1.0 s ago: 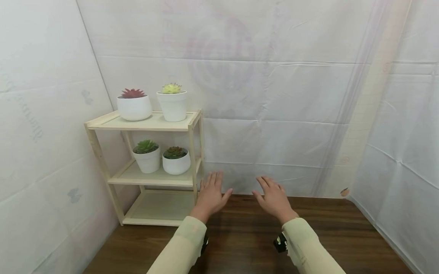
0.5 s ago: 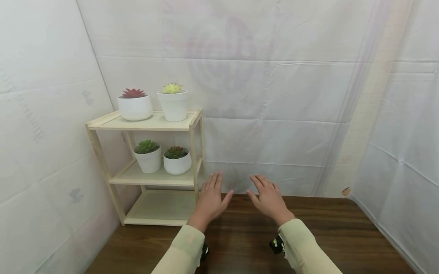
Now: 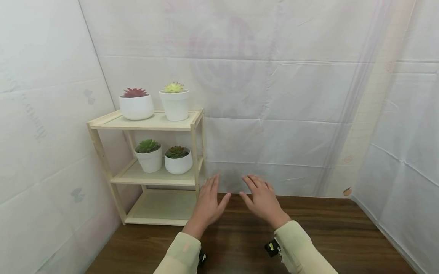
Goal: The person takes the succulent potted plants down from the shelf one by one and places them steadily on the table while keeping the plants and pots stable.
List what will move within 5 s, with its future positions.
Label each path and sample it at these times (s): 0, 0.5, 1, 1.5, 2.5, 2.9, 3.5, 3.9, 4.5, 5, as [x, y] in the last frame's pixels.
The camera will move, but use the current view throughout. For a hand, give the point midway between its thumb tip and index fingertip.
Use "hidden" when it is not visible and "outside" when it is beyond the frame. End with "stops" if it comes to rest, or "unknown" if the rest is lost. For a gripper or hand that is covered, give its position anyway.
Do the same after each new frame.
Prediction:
left hand: [219, 185] [214, 187] [204, 188] [194, 190] [163, 190] [152, 191] [135, 189] [123, 188] [107, 183] [101, 182]
right hand: [236, 186] [231, 189] [225, 189] [218, 188] [210, 188] [208, 188] [203, 186] [196, 187] [192, 184] [192, 181]

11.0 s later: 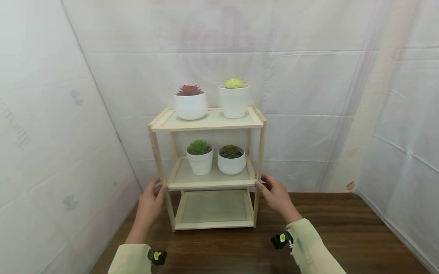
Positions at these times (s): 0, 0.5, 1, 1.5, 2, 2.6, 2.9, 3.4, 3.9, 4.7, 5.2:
left hand: [157, 181] [158, 181] [158, 181] [159, 182] [160, 182] [160, 182] [160, 182] [160, 182] [160, 182] [167, 176] [169, 174]

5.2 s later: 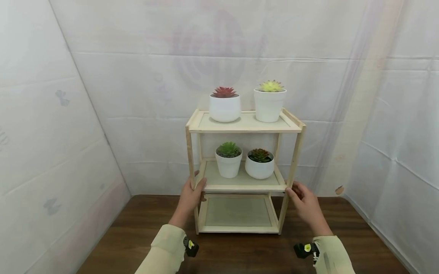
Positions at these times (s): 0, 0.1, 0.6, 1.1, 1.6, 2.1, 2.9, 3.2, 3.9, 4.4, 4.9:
right hand: [282, 186] [282, 186] [282, 186] [282, 186] [282, 186] [282, 186] [285, 186] [283, 186] [274, 182] [268, 178] [264, 173]

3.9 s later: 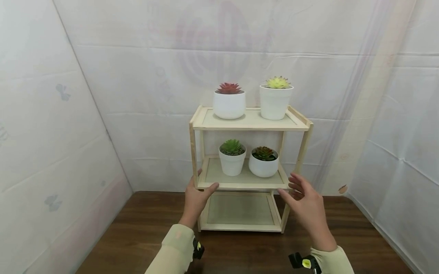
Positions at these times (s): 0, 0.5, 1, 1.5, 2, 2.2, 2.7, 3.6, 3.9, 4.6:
right hand: [279, 182] [273, 177] [269, 172] [267, 169] [265, 167] [264, 166] [266, 161] [264, 156] stops

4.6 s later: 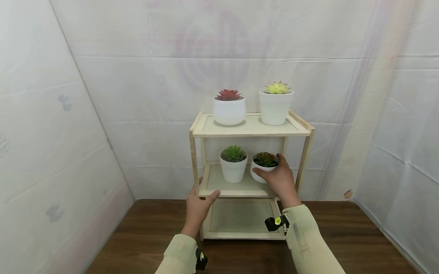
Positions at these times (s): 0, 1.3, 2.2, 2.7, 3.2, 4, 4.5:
round white pot with orange-green succulent: [265, 167] [266, 170] [265, 171] [266, 174] [267, 179] [273, 186] [277, 188]
right hand: [262, 161] [262, 162] [262, 164] [263, 166] [265, 170] [270, 177] [274, 179]

